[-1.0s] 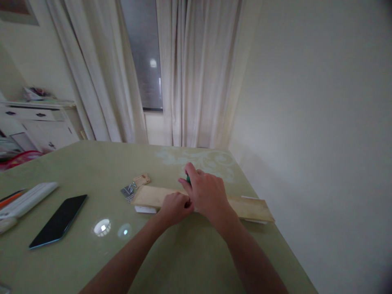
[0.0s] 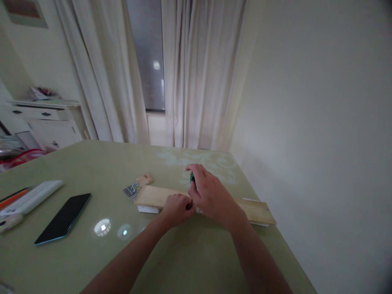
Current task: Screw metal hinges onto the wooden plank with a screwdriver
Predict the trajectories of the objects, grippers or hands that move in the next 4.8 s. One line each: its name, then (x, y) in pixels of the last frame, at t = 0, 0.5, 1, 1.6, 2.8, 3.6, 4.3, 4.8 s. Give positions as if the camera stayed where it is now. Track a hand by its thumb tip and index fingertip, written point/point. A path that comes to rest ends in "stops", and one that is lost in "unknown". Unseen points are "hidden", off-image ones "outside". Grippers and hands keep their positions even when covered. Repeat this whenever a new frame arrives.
green-handled screwdriver: (192, 178) (188, 190) (194, 184) (197, 186) (188, 189) (192, 185) (191, 186) (195, 183)
right hand: (193, 184)/(184, 172) (184, 190)/(185, 184) (186, 181)/(190, 179) (192, 179)/(194, 177) (179, 188)/(186, 187) (194, 188)/(186, 175) (190, 193)/(180, 172) (193, 186)/(186, 172)

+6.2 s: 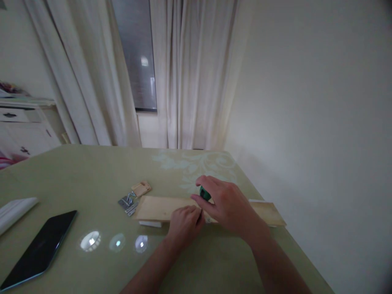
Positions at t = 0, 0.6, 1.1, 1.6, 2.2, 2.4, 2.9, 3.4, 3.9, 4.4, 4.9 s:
green-handled screwdriver: (205, 195) (207, 193) (205, 201) (204, 197) (205, 189) (214, 188) (209, 198) (210, 197) (221, 194) (216, 197) (218, 199)
left hand: (198, 214)/(198, 218) (197, 214)/(197, 219) (194, 215)/(196, 219) (195, 215)/(197, 217) (198, 212)/(197, 218) (200, 210)/(197, 219) (192, 199)/(187, 212) (128, 192)/(125, 195) (170, 187)/(169, 189) (208, 222)/(204, 218) (208, 224)/(206, 220)
right hand: (196, 196)/(196, 190) (199, 193)/(205, 189) (200, 204)/(199, 195) (199, 200)/(201, 195) (199, 189)/(203, 187) (207, 183)/(212, 182) (205, 187)/(208, 184) (204, 188)/(208, 186) (217, 182)/(222, 182) (213, 187)/(216, 184) (213, 188)/(216, 185)

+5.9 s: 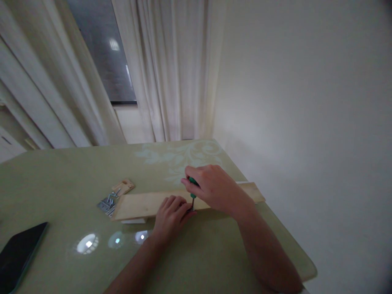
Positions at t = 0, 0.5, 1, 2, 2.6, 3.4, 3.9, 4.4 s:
right hand: (184, 181)/(192, 185) (180, 189)/(184, 191) (187, 182)/(198, 182) (201, 193)/(200, 191) (195, 193)/(201, 190) (193, 188)/(203, 180) (194, 179)/(199, 178) (187, 174)/(197, 173)

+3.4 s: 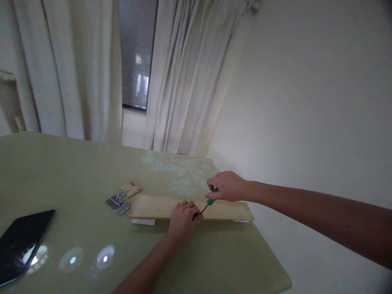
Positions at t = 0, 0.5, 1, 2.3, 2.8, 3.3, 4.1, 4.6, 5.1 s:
right hand: (208, 197)/(214, 192) (209, 190)/(211, 189) (204, 184)/(209, 186) (203, 188)/(204, 188) (207, 188)/(204, 188) (210, 184)/(213, 188) (209, 189)/(207, 188) (210, 182)/(214, 187) (213, 180)/(212, 183)

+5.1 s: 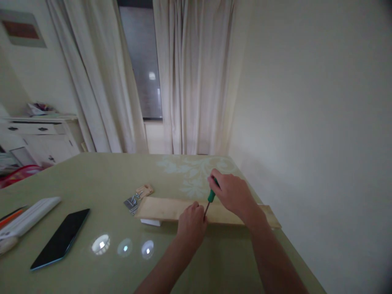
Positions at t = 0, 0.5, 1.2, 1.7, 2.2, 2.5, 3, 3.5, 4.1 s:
left hand: (201, 216)/(202, 218) (201, 224)/(204, 221) (197, 223)/(205, 216) (201, 218)/(203, 219) (204, 218)/(201, 218) (203, 220)/(201, 219) (202, 219)/(201, 219) (204, 219)/(202, 219) (205, 216)/(203, 217)
right hand: (209, 179)/(212, 183) (211, 180)/(212, 184) (202, 191)/(201, 185) (200, 184)/(209, 189) (204, 185)/(204, 187) (203, 186)/(209, 190) (202, 192)/(200, 188) (200, 190)/(208, 188) (200, 192)/(196, 185)

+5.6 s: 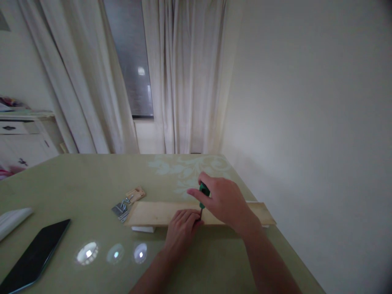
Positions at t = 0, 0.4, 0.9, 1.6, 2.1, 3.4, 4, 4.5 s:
right hand: (193, 188)/(201, 189) (196, 191)/(202, 190) (198, 189)/(204, 193) (194, 192)/(208, 193) (201, 191)/(201, 188) (199, 194)/(202, 190) (199, 194)/(201, 193) (200, 195)/(200, 188)

